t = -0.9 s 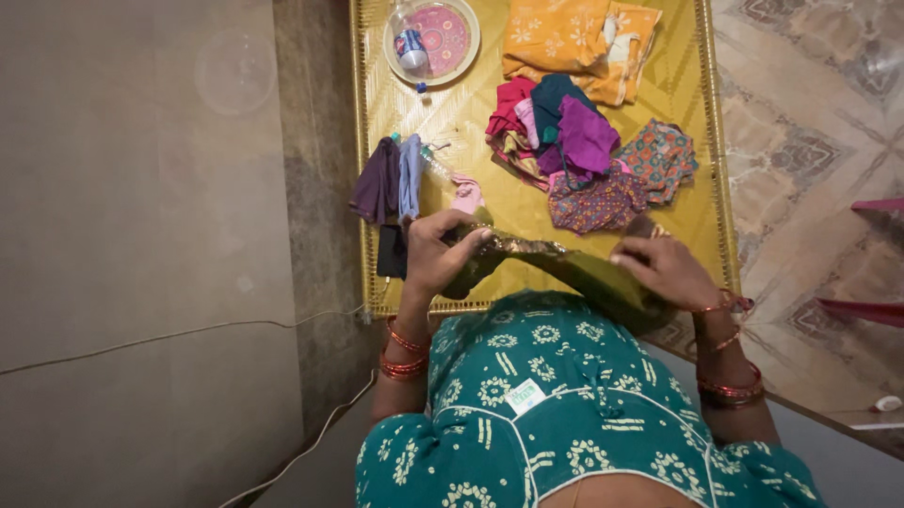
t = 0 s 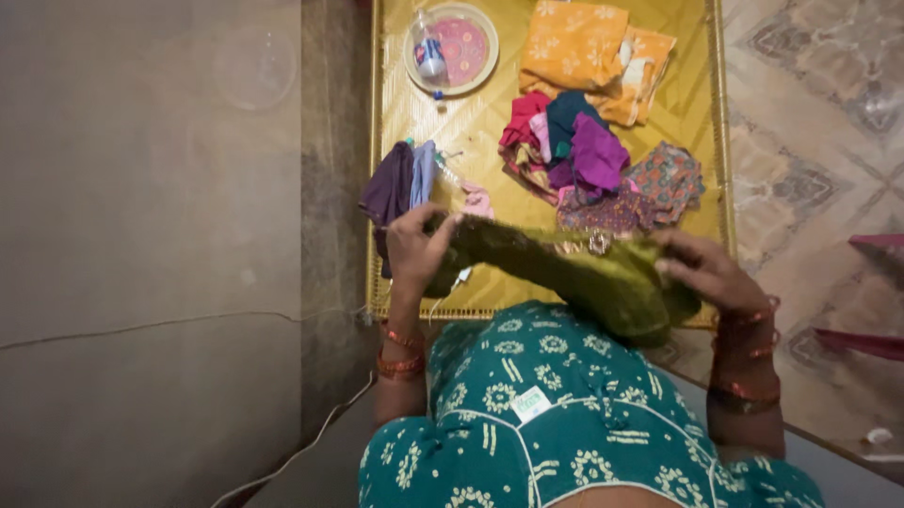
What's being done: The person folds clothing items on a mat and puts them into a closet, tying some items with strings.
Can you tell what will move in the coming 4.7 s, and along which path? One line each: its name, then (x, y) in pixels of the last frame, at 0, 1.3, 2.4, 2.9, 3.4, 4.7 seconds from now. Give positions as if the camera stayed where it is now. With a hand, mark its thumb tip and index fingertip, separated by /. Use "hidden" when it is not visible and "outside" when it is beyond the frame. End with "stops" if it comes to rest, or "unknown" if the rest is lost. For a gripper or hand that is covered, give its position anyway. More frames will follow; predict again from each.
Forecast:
olive green garment with gold trim: (572, 274) (526, 233) (550, 267) (541, 273) (536, 247) (554, 240)
left hand: (458, 216)/(447, 212) (537, 224)/(535, 214) (502, 235)/(525, 238) (533, 272)/(537, 244) (540, 248)/(541, 227) (533, 222)/(513, 192)
right hand: (659, 265)/(645, 246) (592, 215)/(584, 193) (604, 319)/(598, 280) (646, 276)/(652, 243) (581, 242)/(571, 225) (576, 222)/(576, 216)

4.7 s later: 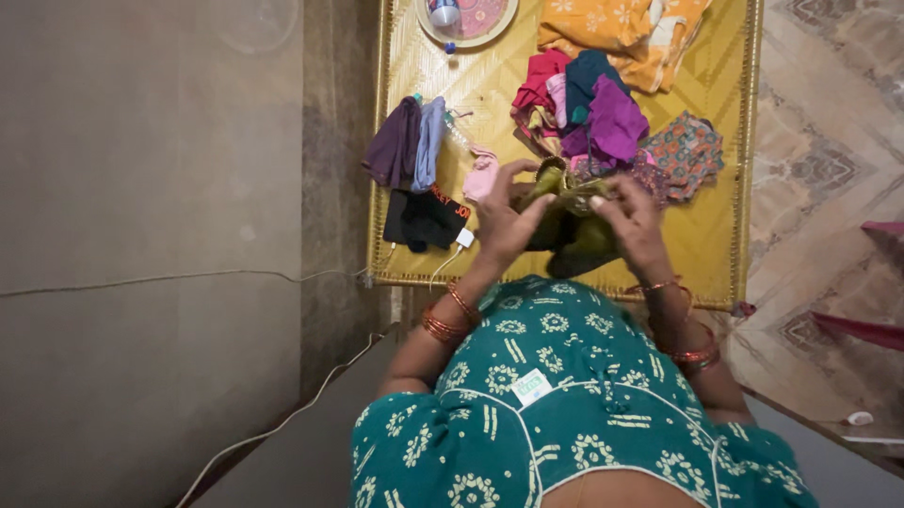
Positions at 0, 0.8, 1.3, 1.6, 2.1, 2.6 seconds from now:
olive green garment with gold trim: (571, 219) (565, 231) (570, 228) (565, 232) (556, 231) (551, 234)
left hand: (551, 198)/(532, 165) (553, 223)/(556, 166) (538, 236)/(535, 217) (517, 229)/(519, 214) (511, 228)/(511, 213) (541, 221)/(538, 203)
right hand: (595, 201)/(596, 194) (561, 230)/(572, 193) (579, 231)/(588, 207) (582, 239)/(590, 217) (599, 225)/(607, 209) (606, 218)/(597, 198)

